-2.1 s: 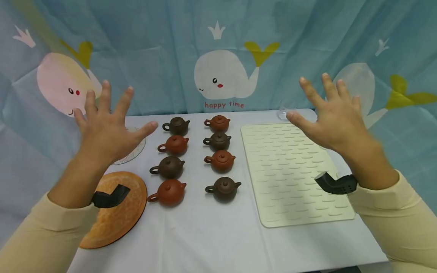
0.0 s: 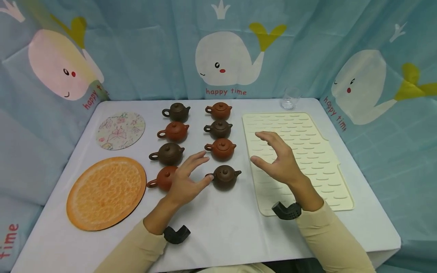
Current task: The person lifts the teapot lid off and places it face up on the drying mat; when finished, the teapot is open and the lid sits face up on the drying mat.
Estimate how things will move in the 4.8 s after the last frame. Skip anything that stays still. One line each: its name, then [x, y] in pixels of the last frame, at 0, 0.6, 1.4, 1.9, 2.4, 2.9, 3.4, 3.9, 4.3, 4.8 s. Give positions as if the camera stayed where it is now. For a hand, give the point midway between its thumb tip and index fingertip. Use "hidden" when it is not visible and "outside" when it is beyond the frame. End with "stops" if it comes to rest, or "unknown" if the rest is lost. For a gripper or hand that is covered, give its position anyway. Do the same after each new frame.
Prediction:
dark brown teapot lid: [225, 172] [225, 172] [225, 172] [225, 172] [223, 172] [224, 172] [227, 170] [234, 164] [239, 161] [242, 161]
right hand: [251, 147] [240, 153] [228, 159] [219, 168] [217, 173] [218, 172] [223, 168] [230, 154] [234, 153] [237, 155]

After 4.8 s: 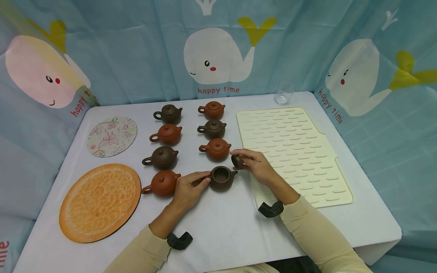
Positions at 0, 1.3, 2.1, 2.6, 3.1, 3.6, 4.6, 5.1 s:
dark brown teapot lid: [238, 162] [252, 166] [253, 154] [264, 151] [294, 146] [319, 145] [322, 154] [322, 155]
right hand: [232, 156] [242, 153] [243, 152] [255, 150] [286, 145] [312, 143] [316, 151] [317, 152]

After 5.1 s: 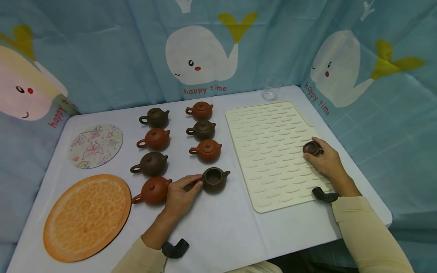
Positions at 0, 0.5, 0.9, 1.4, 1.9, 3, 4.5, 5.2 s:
red clay teapot lid: [209, 146] [209, 146] [209, 146] [209, 146] [209, 146] [209, 146] [218, 134] [232, 130]
left hand: [197, 181] [186, 168] [181, 150] [190, 142] [193, 143] [189, 149] stops
right hand: [307, 146] [312, 139] [307, 130] [275, 123] [244, 125] [204, 141] [213, 127] [225, 128]

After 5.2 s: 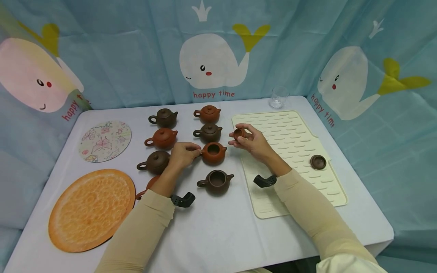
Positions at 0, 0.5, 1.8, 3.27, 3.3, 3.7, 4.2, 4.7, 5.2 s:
red clay teapot lid: [239, 134] [259, 135] [302, 135] [302, 141] stops
left hand: [196, 150] [196, 150] [196, 150] [195, 149] [195, 149] [189, 137] [189, 121] [192, 120] [192, 127]
right hand: [232, 132] [251, 134] [296, 134] [299, 134] [300, 133] [292, 126] [266, 117] [237, 115] [214, 119]

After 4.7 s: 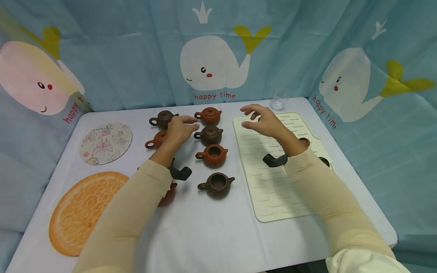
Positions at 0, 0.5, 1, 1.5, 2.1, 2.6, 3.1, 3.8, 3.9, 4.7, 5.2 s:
dark brown teapot lid: [211, 130] [211, 130] [211, 130] [211, 131] [214, 124] [209, 128] [190, 123] stops
left hand: [193, 122] [193, 129] [194, 132] stops
right hand: [238, 117] [214, 121] [204, 127] [205, 129] [208, 123] [214, 124] [211, 125] [192, 114] [188, 113] [183, 126] [180, 125]

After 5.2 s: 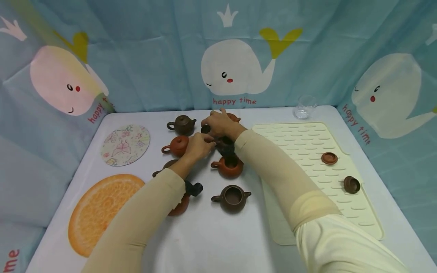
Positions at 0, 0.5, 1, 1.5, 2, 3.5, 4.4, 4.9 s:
dark brown teapot lid: [206, 129] [222, 121] [278, 133] [324, 162] [321, 169] stops
left hand: [210, 141] [211, 142] [210, 141] [211, 140] [211, 140] [214, 116] stops
right hand: [198, 131] [216, 120] [276, 133] [322, 159] [321, 165] [225, 111] [222, 108] [233, 108]

